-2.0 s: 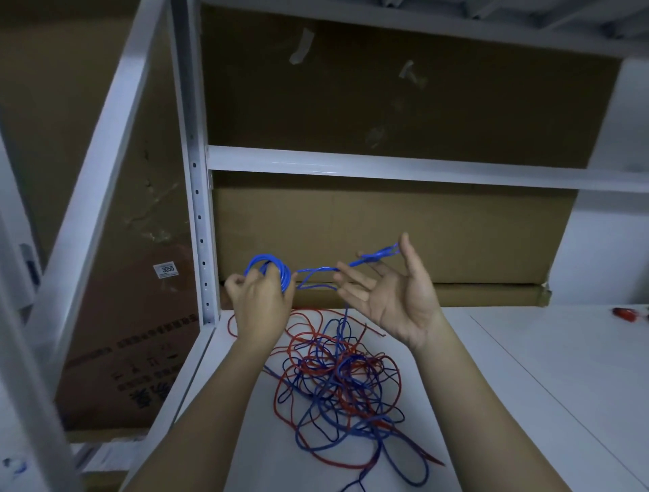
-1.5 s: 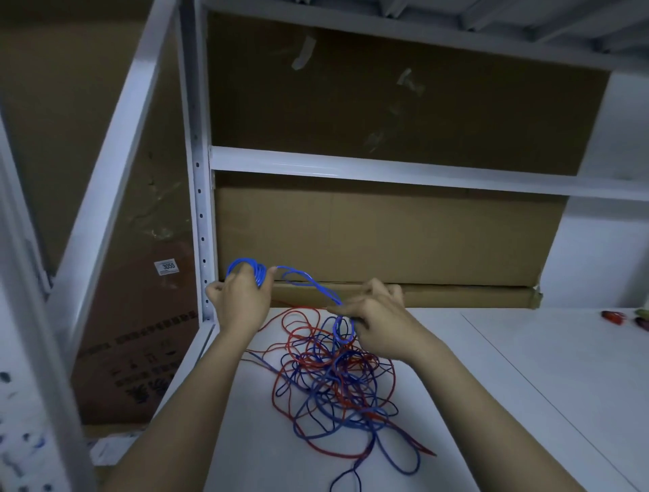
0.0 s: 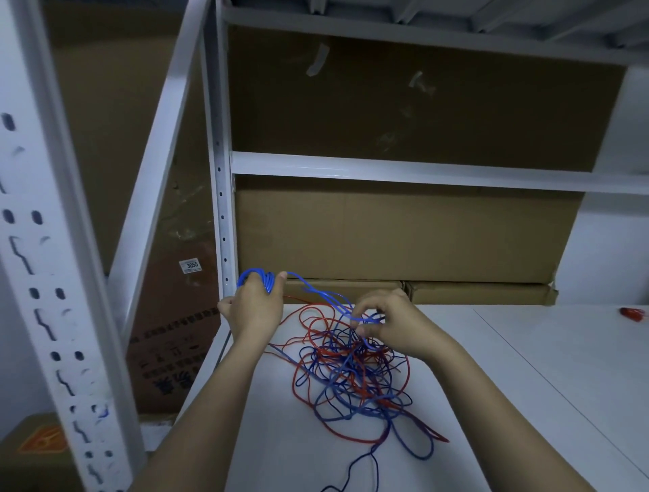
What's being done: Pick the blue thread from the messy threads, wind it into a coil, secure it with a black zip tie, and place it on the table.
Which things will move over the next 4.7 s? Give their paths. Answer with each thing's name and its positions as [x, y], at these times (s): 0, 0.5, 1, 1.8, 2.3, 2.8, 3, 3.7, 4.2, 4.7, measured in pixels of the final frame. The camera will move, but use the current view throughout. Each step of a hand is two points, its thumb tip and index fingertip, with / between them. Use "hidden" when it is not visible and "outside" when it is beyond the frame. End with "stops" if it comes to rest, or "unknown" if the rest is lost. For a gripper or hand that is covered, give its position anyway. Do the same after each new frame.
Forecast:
blue thread: [258, 279] [241, 286] [243, 296] [296, 265] [295, 266] [330, 310] [331, 309] [276, 275] [308, 273] [299, 287]
left hand: [276, 268]/[266, 296] [257, 270]/[251, 298] [256, 282]/[253, 304] [315, 249]/[303, 277] [291, 250]/[304, 262] [356, 316]/[330, 327] [343, 296]/[329, 315] [288, 256]/[284, 285] [328, 262]/[310, 289] [285, 260]/[302, 275]
right hand: [351, 330]/[346, 323] [406, 300]/[400, 308] [427, 328]/[415, 324] [343, 301]/[331, 310] [335, 325]/[318, 301] [358, 304]/[366, 303] [351, 306]/[355, 305] [406, 323]/[396, 312] [361, 301]/[363, 295] [335, 302]/[337, 299]

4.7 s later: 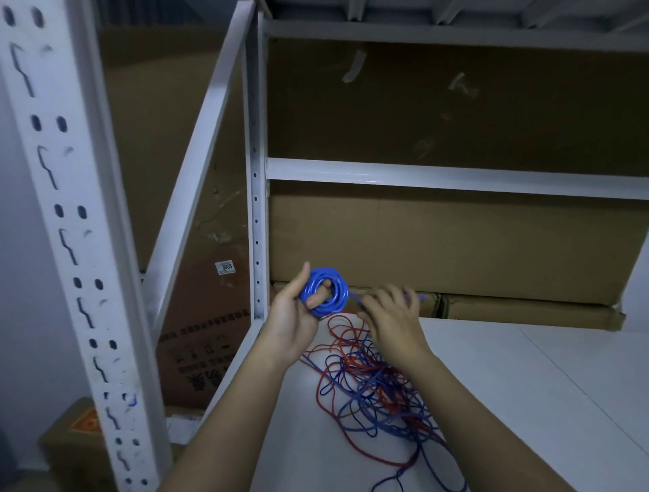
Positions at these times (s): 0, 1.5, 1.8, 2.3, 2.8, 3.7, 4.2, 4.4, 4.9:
blue thread: [324, 292] [342, 293] [331, 275] [335, 268] [326, 282] [330, 289] [329, 296] [307, 289] [285, 279]
left hand: [311, 263]/[327, 279] [368, 302]/[340, 305] [350, 259]/[328, 281] [352, 246]/[342, 270] [348, 262]/[324, 287] [353, 287]/[336, 294] [343, 278]/[337, 298] [318, 269]/[309, 292] [293, 256]/[292, 277]
right hand: [362, 310]/[364, 307] [389, 286]/[380, 280] [369, 280]/[365, 280] [371, 275]/[360, 273] [386, 285]/[367, 286] [368, 315]/[366, 305] [383, 284]/[374, 282] [402, 281]/[391, 292] [399, 320]/[399, 285]

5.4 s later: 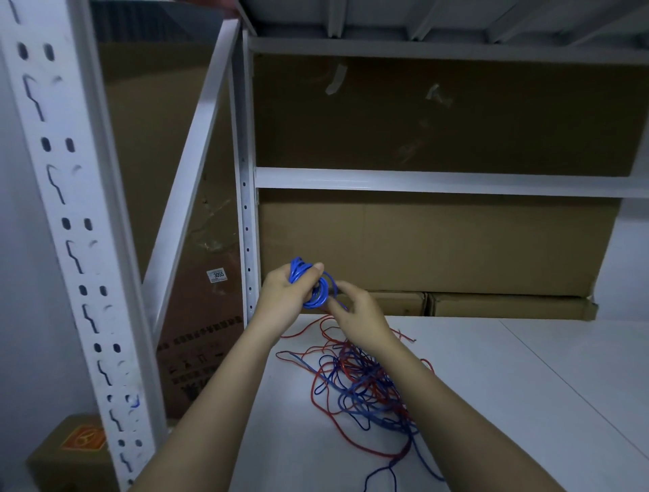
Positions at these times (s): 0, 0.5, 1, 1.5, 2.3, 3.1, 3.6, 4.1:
blue thread: [308, 283] [265, 281] [298, 272] [289, 274] [291, 280] [323, 290] [307, 290] [335, 354]
left hand: [320, 263]/[312, 284] [269, 258]/[274, 276] [300, 249]/[304, 270] [291, 248]/[295, 272] [315, 284]/[300, 294] [304, 256]/[322, 302] [327, 294]/[318, 304] [355, 337]/[334, 358]
right hand: [323, 295]/[314, 289] [367, 325]/[351, 326] [354, 337]/[351, 323] [358, 297]/[347, 313] [321, 331]/[323, 332] [344, 310]/[335, 319] [331, 365]/[339, 373] [364, 323]/[359, 320]

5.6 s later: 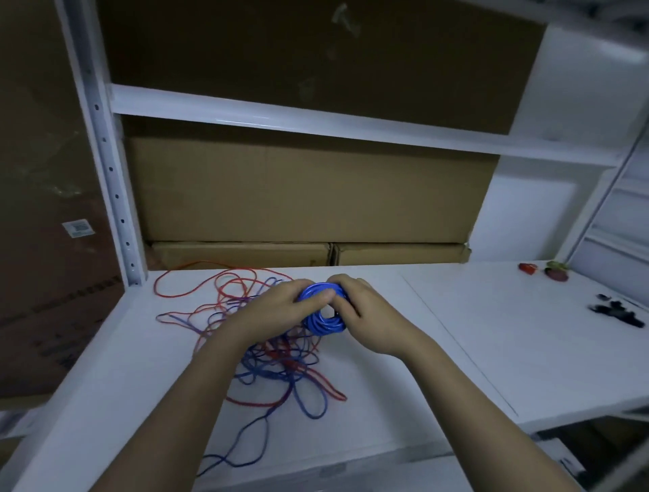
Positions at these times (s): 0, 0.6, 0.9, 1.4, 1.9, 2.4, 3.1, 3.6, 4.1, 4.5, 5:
blue thread: [324, 308] [566, 320] [597, 323] [629, 308] [647, 294] [635, 288] [630, 286] [641, 289] [648, 288] [629, 286] [625, 298]
black strap tie: hidden hidden hidden hidden [616, 319] [616, 319] [616, 319] [616, 320] [622, 290] [607, 275] [595, 282]
left hand: [334, 287]/[332, 299] [573, 299]/[561, 308] [603, 305]/[600, 316] [627, 289]/[614, 300] [645, 285]/[643, 295] [595, 300]/[587, 299] [579, 303]/[578, 298] [617, 308]/[615, 309] [626, 283]/[622, 282] [612, 271]/[607, 270] [582, 273]/[585, 272]
right hand: [328, 291]/[321, 295] [590, 305]/[565, 308] [612, 308]/[593, 315] [645, 288]/[624, 292] [645, 279]/[642, 280] [631, 274]/[632, 277] [628, 273]/[627, 275] [642, 275]/[633, 277] [643, 273]/[640, 275] [625, 269]/[613, 274] [614, 287]/[612, 286]

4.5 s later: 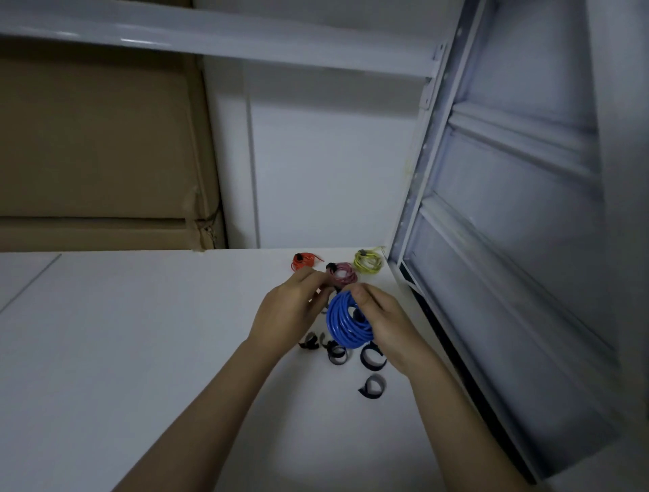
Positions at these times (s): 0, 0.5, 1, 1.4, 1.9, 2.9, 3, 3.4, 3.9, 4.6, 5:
blue thread: [351, 320] [335, 343] [332, 340] [335, 352] [340, 335] [325, 326] [325, 323] [326, 319] [323, 321] [354, 319] [357, 317]
black strap tie: [331, 293] [315, 304] [310, 298] [302, 296] [307, 286] [309, 282] [309, 281] [309, 276] [306, 280] [326, 289] [324, 294]
left hand: [328, 288]/[330, 283] [298, 285]/[296, 283] [300, 292]/[303, 274] [310, 305]/[292, 263] [328, 305]/[314, 259] [328, 302]/[319, 263] [326, 297]/[317, 261] [327, 293]/[319, 260] [325, 289]/[317, 264] [328, 315]/[331, 270] [321, 321]/[339, 281]
right hand: [352, 285]/[335, 293] [331, 318]/[318, 318] [328, 314]/[316, 315] [327, 324]/[313, 322] [340, 302]/[327, 312] [330, 302]/[309, 293] [328, 311]/[308, 290] [336, 319]/[309, 288] [325, 304]/[310, 285] [359, 305]/[343, 295] [360, 301]/[345, 291]

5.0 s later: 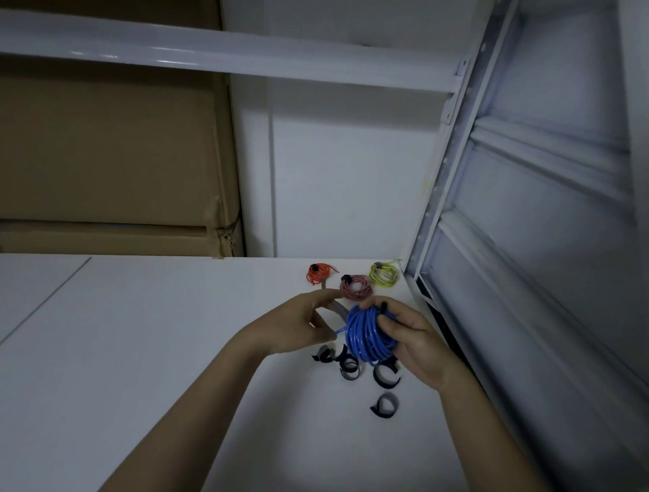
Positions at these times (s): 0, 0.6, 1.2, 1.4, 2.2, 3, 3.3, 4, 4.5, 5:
blue thread: [371, 334] [373, 334] [357, 348] [355, 349] [341, 344] [332, 346] [328, 350] [332, 347] [339, 333] [330, 329]
left hand: [335, 336]/[354, 296] [331, 333]/[359, 292] [334, 313]/[358, 288] [335, 303]/[354, 295] [338, 297]/[347, 301] [328, 288]/[337, 285] [331, 290]/[342, 288] [332, 324]/[338, 323] [336, 305]/[346, 305] [329, 302]/[343, 295]
right hand: [375, 318]/[360, 307] [377, 319]/[361, 307] [354, 329]/[345, 306] [349, 329]/[345, 314] [331, 323]/[323, 311] [322, 318]/[314, 307] [323, 318]/[315, 310] [328, 311]/[321, 307] [340, 301]/[331, 294] [334, 307]/[324, 295]

